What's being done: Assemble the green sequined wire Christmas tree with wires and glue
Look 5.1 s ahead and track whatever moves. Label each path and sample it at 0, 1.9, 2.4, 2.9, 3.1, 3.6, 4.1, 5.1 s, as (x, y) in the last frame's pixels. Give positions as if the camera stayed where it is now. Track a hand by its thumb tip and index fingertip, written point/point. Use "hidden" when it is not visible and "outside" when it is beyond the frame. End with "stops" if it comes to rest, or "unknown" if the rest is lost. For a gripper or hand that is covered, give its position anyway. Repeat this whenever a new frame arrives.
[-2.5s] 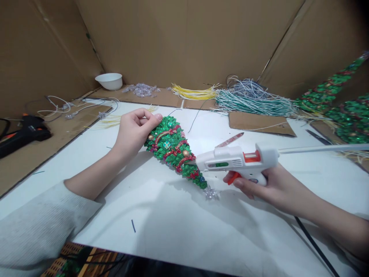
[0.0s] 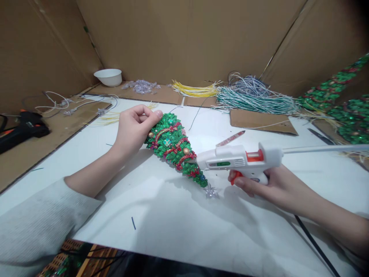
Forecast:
white hot glue gun with red trigger: (245, 162) hidden (316, 158) stops
flat reddish metal blade: (231, 138) (231, 138) (231, 138) (231, 138) (231, 138) (226, 142) (231, 139) (245, 173)
left hand: (163, 112)/(154, 124) (172, 120)/(173, 121) (172, 113)/(173, 119) (169, 113)/(172, 118) (172, 108)/(172, 117) (179, 115)/(175, 117) (175, 119)/(175, 124) (170, 121)/(175, 126)
right hand: (234, 182)/(233, 178) (276, 154)/(281, 157) (185, 163)/(189, 145) (184, 163)/(189, 145) (189, 153)/(192, 147) (237, 142)/(232, 143) (239, 138)/(234, 135) (225, 167)/(223, 167)

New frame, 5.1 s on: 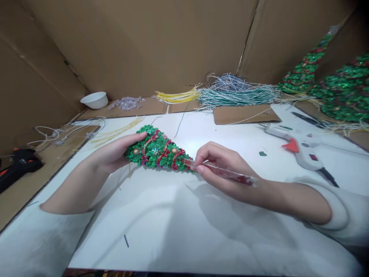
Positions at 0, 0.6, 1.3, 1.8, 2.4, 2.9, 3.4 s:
green glittery Christmas tree with star: (160, 152) (159, 154) (159, 158) (162, 160) (165, 161) (165, 164) hidden
flat reddish metal blade: (220, 172) (222, 175) (226, 177) (228, 176) (232, 173) (236, 173) (236, 166)
left hand: (149, 134)/(157, 137) (148, 141)/(153, 144) (146, 146)/(156, 150) (146, 158)/(143, 167) (152, 168)/(161, 164) (155, 173)/(172, 156) unknown
right hand: (201, 170)/(199, 171) (202, 171)/(198, 171) (204, 172)/(201, 173) (204, 171)/(202, 172) (205, 167)/(204, 170) (206, 167)/(209, 171) (206, 164)/(210, 166)

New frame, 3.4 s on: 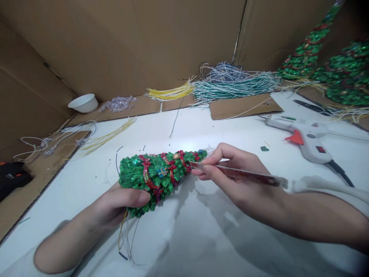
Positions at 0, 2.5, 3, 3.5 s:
flat reddish metal blade: (237, 173) (290, 217) hidden hidden
right hand: (203, 169)/(208, 170) (228, 202)/(238, 215) unknown

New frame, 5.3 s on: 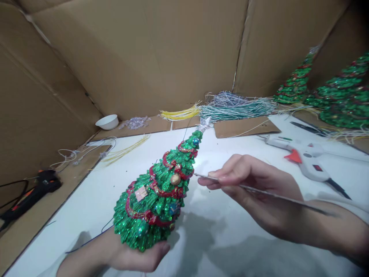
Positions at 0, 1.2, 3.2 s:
flat reddish metal blade: (259, 193) (265, 200) (248, 177)
left hand: (164, 238)/(170, 234) (164, 236)/(171, 243) (163, 226)/(168, 229)
right hand: (222, 190)/(222, 188) (225, 199)/(229, 199) (216, 176)/(222, 179)

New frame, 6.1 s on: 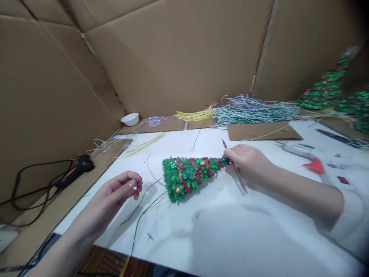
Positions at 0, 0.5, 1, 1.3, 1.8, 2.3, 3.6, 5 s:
green glittery Christmas tree with star: (191, 175) (195, 170) (194, 169) (192, 169) (189, 170) (186, 167) (193, 163) (182, 159)
flat reddish metal blade: (234, 165) (233, 168) (229, 166) (229, 166) (229, 164) (236, 160) (241, 156) (244, 158)
left hand: (139, 180)/(145, 182) (145, 186)/(152, 184) (155, 182)/(162, 172) (158, 161)/(164, 164) (170, 158)/(173, 147) (175, 187)/(181, 152) (190, 182)/(188, 155) (182, 172)/(173, 150)
right hand: (228, 160)/(228, 163) (225, 164)/(227, 164) (224, 165)/(225, 162) (222, 166)/(223, 161) (222, 166)/(223, 159) (221, 162)/(224, 155) (229, 158)/(225, 157) (239, 152)/(238, 151)

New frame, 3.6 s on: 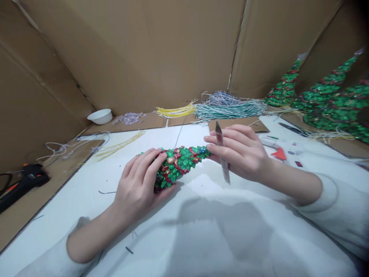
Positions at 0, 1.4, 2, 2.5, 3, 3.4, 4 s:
green glittery Christmas tree with star: (175, 163) (162, 160) (147, 167) (150, 166) (150, 135) (141, 142) (139, 144)
flat reddish metal blade: (223, 152) (225, 152) (217, 157) stops
left hand: (173, 183)/(168, 155) (163, 174)/(152, 150) (131, 158)/(156, 156) (134, 156)/(151, 151) (115, 145)/(121, 151) (114, 142)/(126, 143) (117, 141)/(129, 140)
right hand: (211, 154)/(207, 154) (220, 147)/(219, 146) (197, 135)/(196, 138) (147, 112)/(156, 127) (159, 89)/(169, 106) (158, 103)/(163, 116) (164, 121)/(163, 118)

